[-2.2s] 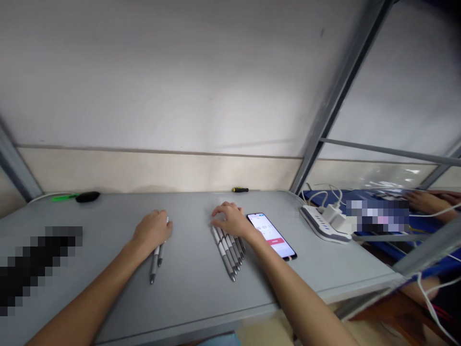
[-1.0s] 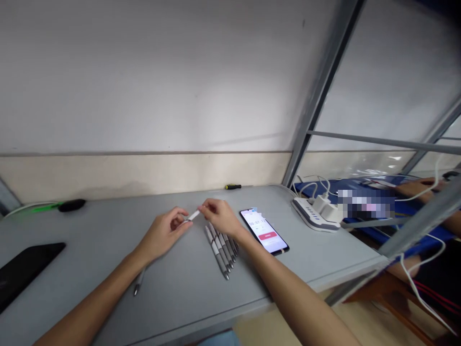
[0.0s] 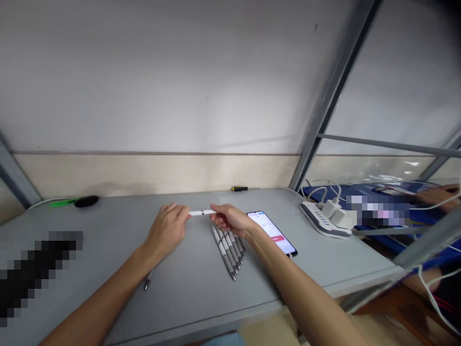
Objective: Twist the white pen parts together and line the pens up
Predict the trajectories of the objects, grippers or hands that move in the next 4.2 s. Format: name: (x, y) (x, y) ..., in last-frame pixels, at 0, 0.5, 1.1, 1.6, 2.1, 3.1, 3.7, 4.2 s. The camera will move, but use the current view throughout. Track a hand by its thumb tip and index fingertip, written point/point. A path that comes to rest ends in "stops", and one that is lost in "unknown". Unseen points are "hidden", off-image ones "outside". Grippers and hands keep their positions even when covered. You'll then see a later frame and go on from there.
left hand: (183, 215)/(186, 223) (186, 216)/(187, 224) (192, 217)/(191, 221) stops
right hand: (211, 205)/(215, 219) (209, 209)/(210, 218) (209, 210)/(208, 213) (210, 215)/(208, 212) (209, 214)/(208, 214) stops

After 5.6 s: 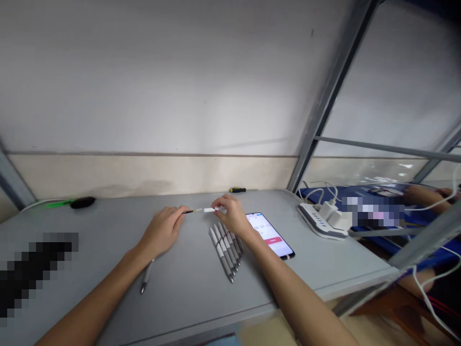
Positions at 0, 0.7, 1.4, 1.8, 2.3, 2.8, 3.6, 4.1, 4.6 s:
left hand: (185, 216)/(192, 214) (186, 218)/(193, 215) (191, 221)/(192, 223) (190, 219)/(192, 220) (188, 218)/(190, 220) (188, 218)/(189, 220) (187, 218)/(189, 221) (188, 218)/(190, 221) (187, 218)/(185, 225)
right hand: (218, 211)/(212, 209) (215, 214)/(209, 212) (204, 219)/(198, 217) (205, 219)/(201, 213) (207, 212)/(208, 216) (207, 215)/(207, 208) (207, 215)/(207, 218) (208, 211)/(209, 217) (207, 211)/(209, 220)

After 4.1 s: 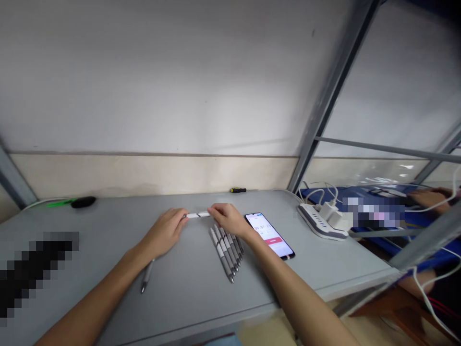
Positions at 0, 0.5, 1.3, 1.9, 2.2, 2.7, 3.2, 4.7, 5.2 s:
white pen with gray grip: (189, 215) (189, 215) (192, 214) (227, 218) (223, 219) (220, 220) (210, 242) (216, 256) (216, 254)
left hand: (189, 218)/(190, 221) (188, 218)/(186, 224) (184, 217)/(187, 224) (179, 215)/(177, 217) (168, 219)/(165, 218) (166, 226)/(165, 224) (166, 228)/(167, 227) (166, 231)/(168, 226) (168, 228)/(171, 223)
right hand: (209, 211)/(209, 217) (208, 211)/(209, 220) (209, 207)/(212, 219) (225, 193)/(226, 192) (221, 195)/(220, 192) (216, 197)/(214, 198) (195, 227)/(201, 223) (203, 244)/(207, 233) (207, 229)/(210, 224)

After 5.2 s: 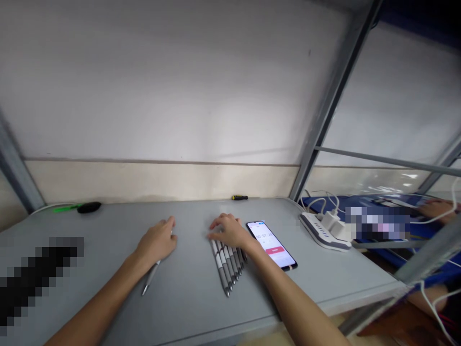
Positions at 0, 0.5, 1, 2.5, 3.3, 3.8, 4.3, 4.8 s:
white pen with gray grip: (156, 264) (170, 243) (170, 243) (194, 225) stops
left hand: (171, 235)/(174, 230) (184, 231)/(188, 224) (183, 231)/(187, 224) (196, 226)/(197, 228) (182, 226)/(188, 233) (187, 223)/(187, 231) (191, 223)/(190, 230) (191, 226)/(193, 229)
right hand: (209, 236)/(212, 231) (230, 216)/(227, 216) (234, 222)/(230, 225) (215, 209)/(218, 222) (212, 212)/(218, 229) (209, 219)/(208, 218) (209, 219)/(210, 226) (209, 223)/(208, 222)

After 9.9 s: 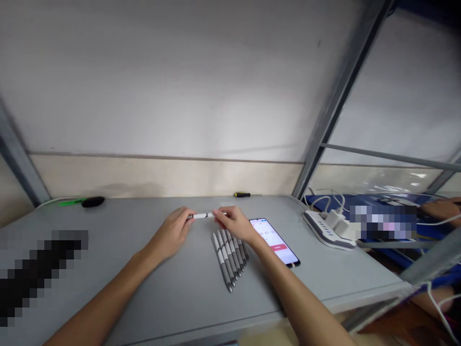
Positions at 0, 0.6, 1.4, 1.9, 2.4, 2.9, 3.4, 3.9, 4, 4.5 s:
white pen with gray grip: (195, 216) (194, 217) (191, 223) (197, 221) (237, 220) (236, 218) (236, 218) (233, 219) (227, 220) (211, 246)
left hand: (193, 218)/(197, 219) (192, 219)/(194, 224) (184, 223)/(183, 232) (196, 221)/(192, 232) (197, 221)/(192, 234) (196, 226)/(193, 235) stops
right hand: (213, 212)/(216, 222) (211, 218)/(211, 214) (210, 219)/(207, 222) (214, 209)/(213, 216) (237, 193)/(238, 194) (236, 193)/(235, 192) (236, 193)/(234, 191) (233, 195)/(228, 193) (228, 197)/(222, 194) (207, 228)/(207, 220)

